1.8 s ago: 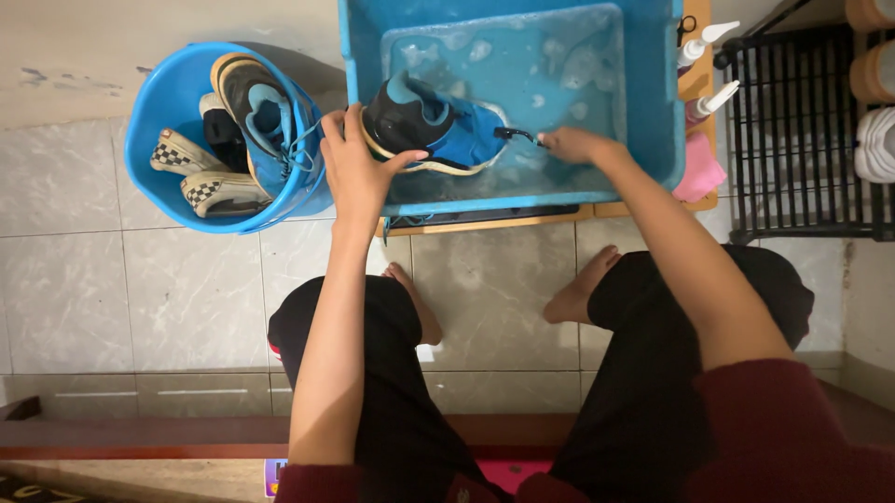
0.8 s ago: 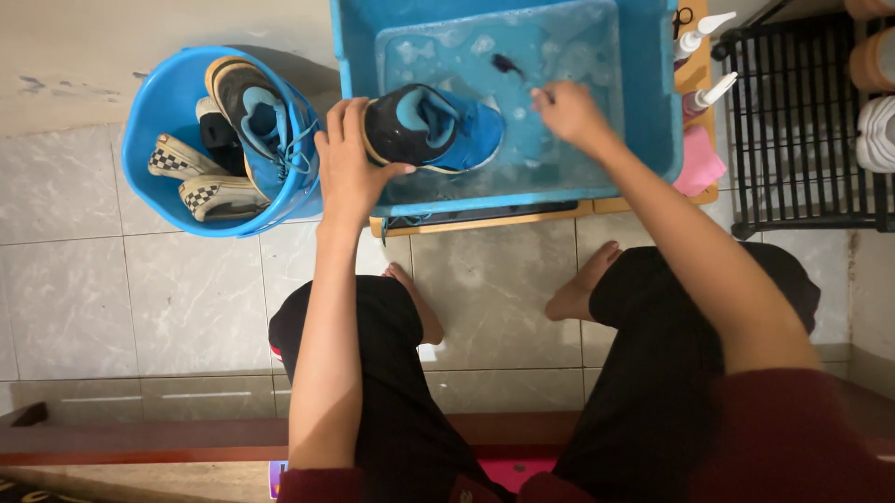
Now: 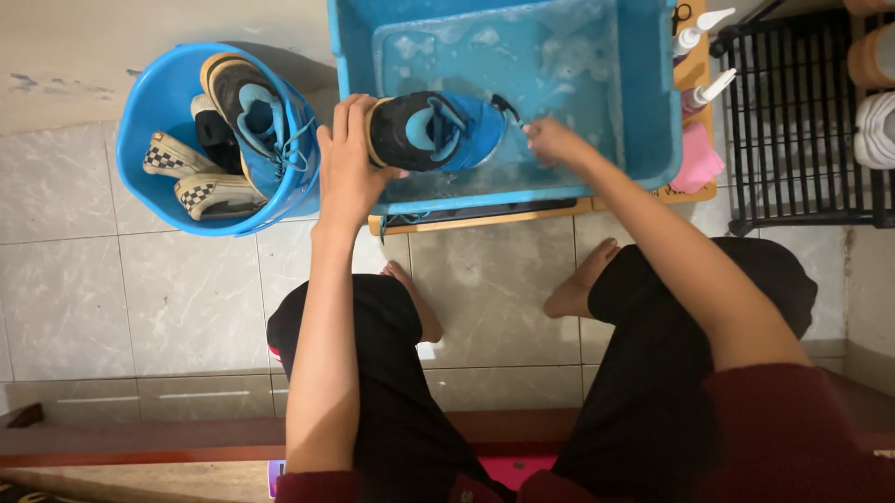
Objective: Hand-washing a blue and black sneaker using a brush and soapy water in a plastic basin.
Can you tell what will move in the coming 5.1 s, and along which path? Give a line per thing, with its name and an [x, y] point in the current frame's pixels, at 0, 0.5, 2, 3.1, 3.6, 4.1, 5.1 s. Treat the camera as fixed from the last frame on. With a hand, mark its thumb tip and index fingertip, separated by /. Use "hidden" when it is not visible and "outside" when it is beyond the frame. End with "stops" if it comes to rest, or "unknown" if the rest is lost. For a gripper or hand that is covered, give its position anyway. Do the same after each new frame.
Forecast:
blue and black sneaker: [436, 131] [439, 134] [441, 134] [441, 145] stops
black and teal toothbrush: [513, 116] [540, 102] [521, 107] [493, 129] [513, 124] [544, 76] [483, 118]
left hand: [400, 174]/[376, 102] [400, 171]/[384, 98] [360, 165]/[420, 106] [380, 152]/[425, 135] [379, 156]/[428, 142] [362, 163]/[430, 128] [382, 170]/[433, 128]
right hand: [524, 134]/[530, 147] [571, 126]/[566, 123] [532, 118]/[552, 156] [506, 122]/[519, 161] [527, 112]/[548, 145] [553, 99]/[564, 104] [498, 123]/[521, 152]

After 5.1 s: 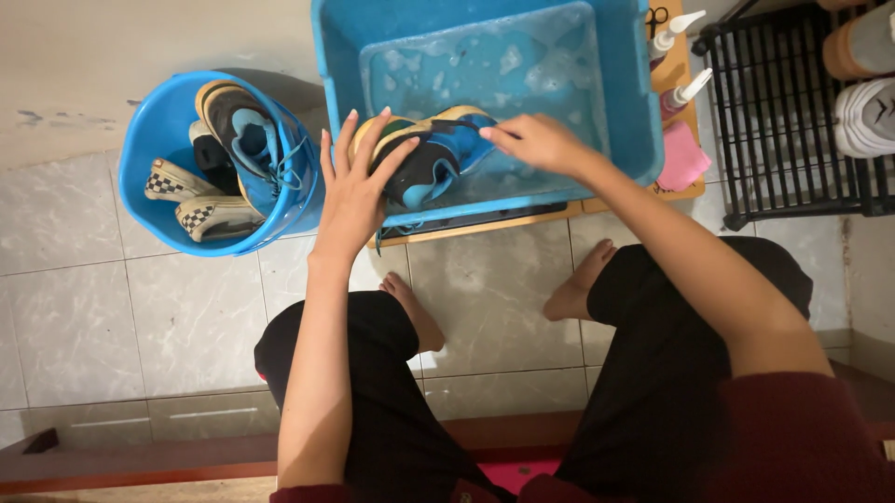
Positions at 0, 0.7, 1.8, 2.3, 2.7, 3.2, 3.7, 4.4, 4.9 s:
blue and black sneaker: [427, 152] [438, 152] [356, 170] [351, 172] [341, 167] stops
black and teal toothbrush: [468, 127] [530, 101] [464, 144] [477, 126] [456, 154] [475, 133] [525, 117] [527, 100] [453, 163]
left hand: [371, 183]/[417, 140] [413, 206]/[410, 129] [346, 201]/[268, 130] [338, 197]/[257, 126] [317, 180]/[231, 121] [318, 174]/[231, 116] [323, 185]/[236, 119] stops
right hand: [483, 131]/[508, 158] [544, 112]/[560, 125] [482, 155]/[494, 164] [486, 141]/[505, 154] [471, 159]/[492, 173] [489, 136]/[511, 155] [541, 132]/[552, 132] [542, 117]/[557, 116] [467, 169]/[475, 170]

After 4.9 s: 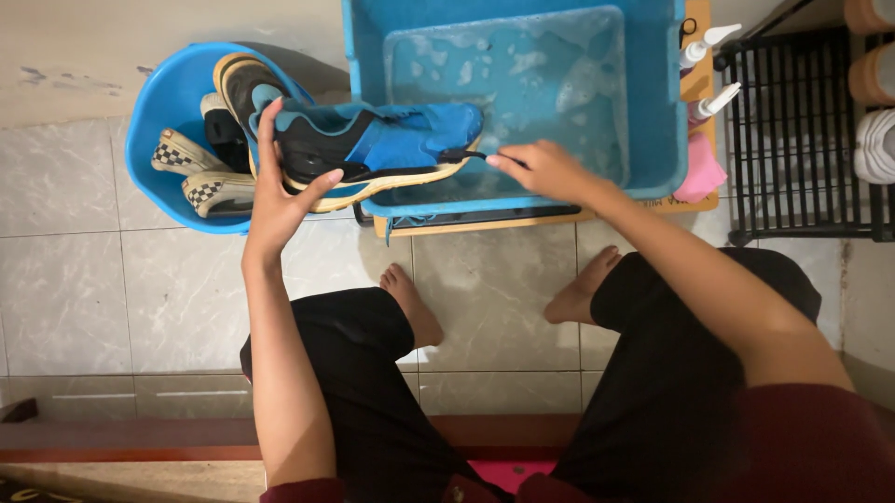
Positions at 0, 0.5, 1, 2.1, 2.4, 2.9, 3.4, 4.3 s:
blue and black sneaker: [373, 149] [367, 143] [373, 147] [384, 159] [386, 159] [389, 160] [391, 161] [381, 159]
black and teal toothbrush: [477, 155] [483, 127] [511, 106] [498, 114] [542, 102] [485, 104] [494, 128] [453, 123]
left hand: [350, 171]/[278, 91] [333, 158]/[264, 91] [331, 165]/[277, 99] [351, 192]/[297, 110] [356, 195]/[305, 114] [363, 202]/[313, 123] [366, 207]/[324, 133] [349, 200]/[294, 124]
right hand: [492, 162]/[497, 164] [498, 136]/[511, 166] [525, 113]/[543, 145] [514, 126]/[530, 144] [560, 118]/[570, 116] [507, 126]/[511, 142] [508, 144]/[516, 142] [478, 135]/[478, 158]

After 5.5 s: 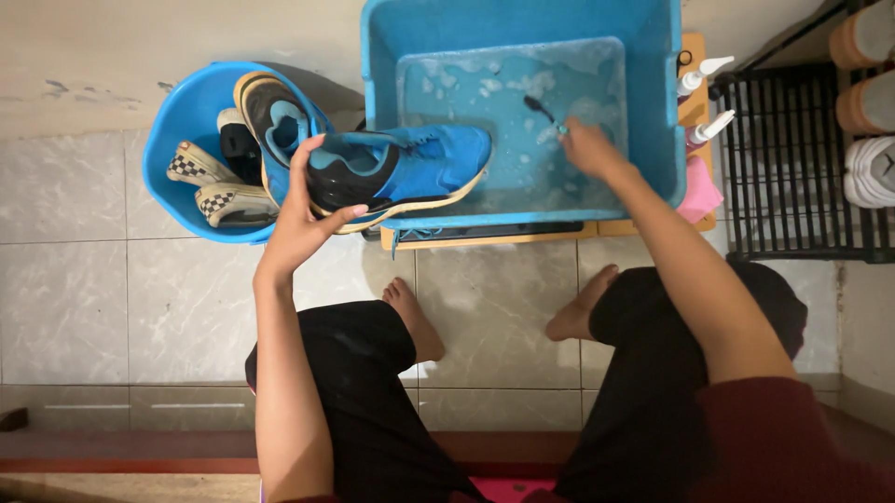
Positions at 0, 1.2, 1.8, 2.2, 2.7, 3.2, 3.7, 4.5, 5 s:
blue and black sneaker: [396, 170] [392, 175] [391, 175] [389, 182] [393, 188] [415, 168] [424, 133] [402, 111] [436, 130]
black and teal toothbrush: [547, 115] [465, 144] [542, 99] [574, 147] [527, 151] [482, 180] [499, 140] [747, 157] hidden
left hand: [363, 211]/[319, 135] [365, 218]/[320, 151] [354, 214]/[303, 145] [367, 212]/[317, 150] [377, 227]/[311, 188] [401, 247]/[364, 231] [429, 240]/[385, 224] [399, 170]/[341, 182] [435, 178]/[377, 185]
right hand: [562, 141]/[566, 134] [481, 164]/[484, 171] [549, 117]/[556, 120] [603, 164]/[602, 156] [497, 163]/[502, 171] [438, 158]/[457, 160] [456, 128]/[484, 135] [743, 162]/[749, 153] [644, 196]/[645, 197]

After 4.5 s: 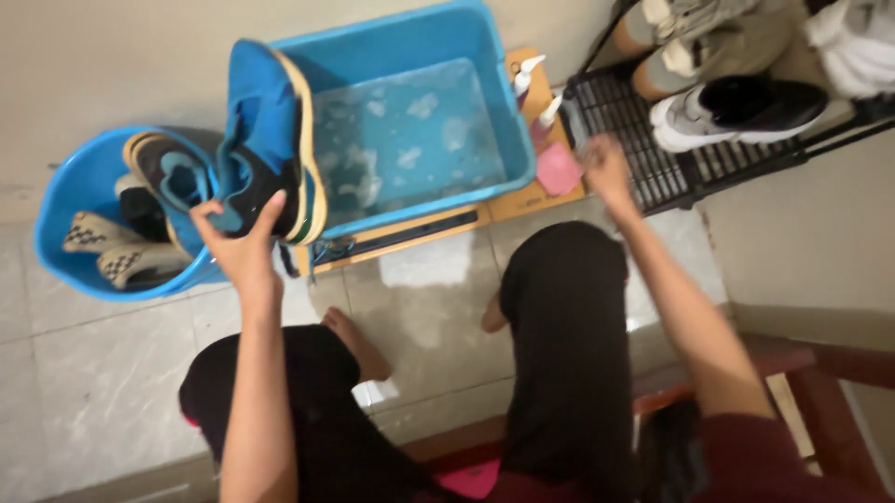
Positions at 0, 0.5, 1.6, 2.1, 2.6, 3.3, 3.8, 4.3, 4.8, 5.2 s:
blue and black sneaker: [270, 144] [303, 156] [340, 149] [387, 146] [393, 147] [389, 193] [385, 212] [387, 216] stops
black and teal toothbrush: [580, 147] hidden [527, 221] stops
spray bottle of purple liquid: [544, 122] [544, 122] [544, 122] [549, 141] [575, 110] [474, 184] [451, 219] [446, 227] [505, 190] [522, 176]
left hand: [278, 195]/[223, 214] [310, 196]/[257, 210] [346, 183]/[289, 186] [375, 179]/[327, 177] [377, 179]/[332, 174] [354, 235]/[318, 207] [358, 244]/[323, 208] [361, 247]/[329, 209] [359, 245]/[327, 204] [363, 238]/[335, 204]
right hand: [586, 154]/[588, 147] [528, 198]/[530, 199] [474, 174]/[460, 139] [545, 155]/[559, 112] [578, 96]/[588, 93] [446, 162]/[446, 157] [432, 189]/[429, 191] [448, 182]/[440, 191] [511, 120]/[501, 139] [540, 129]/[521, 137]

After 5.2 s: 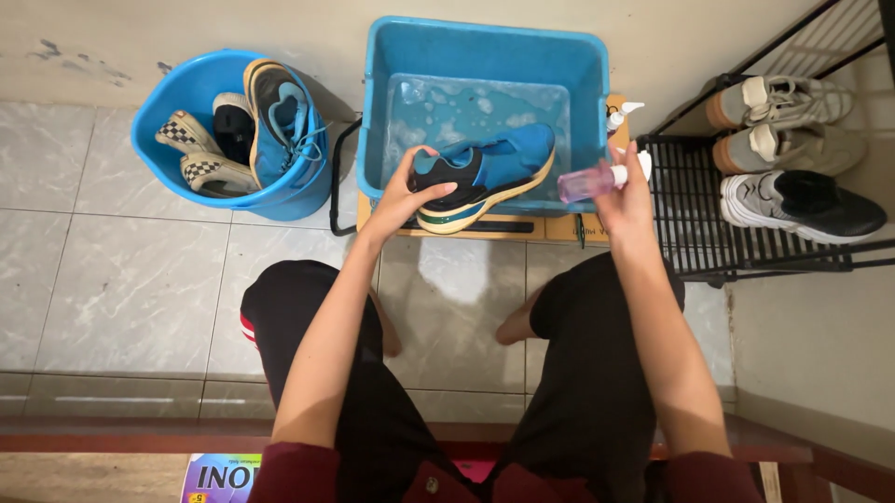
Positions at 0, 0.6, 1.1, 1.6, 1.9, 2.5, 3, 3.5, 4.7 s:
blue and black sneaker: [481, 175] [482, 175] [483, 175] [490, 180] [493, 179] [492, 184] [491, 158] [458, 179] [466, 175]
spray bottle of purple liquid: [601, 179] [533, 222] [582, 212] [616, 213] [631, 193] [586, 173] [588, 164] [563, 211] [541, 164]
left hand: [449, 190]/[432, 154] [448, 177]/[433, 147] [446, 180]/[434, 148] [452, 187]/[442, 151] [456, 191]/[446, 153] [450, 201]/[444, 159] [412, 153]/[394, 114] [386, 154]/[385, 128] [413, 143]/[418, 113]
right hand: [636, 138]/[611, 144] [498, 189]/[502, 217] [559, 165]/[550, 201] [594, 160]/[586, 201] [617, 142]/[603, 179] [554, 132]/[571, 149] [566, 123]/[578, 137] [530, 179]/[550, 195] [495, 171]/[491, 151]

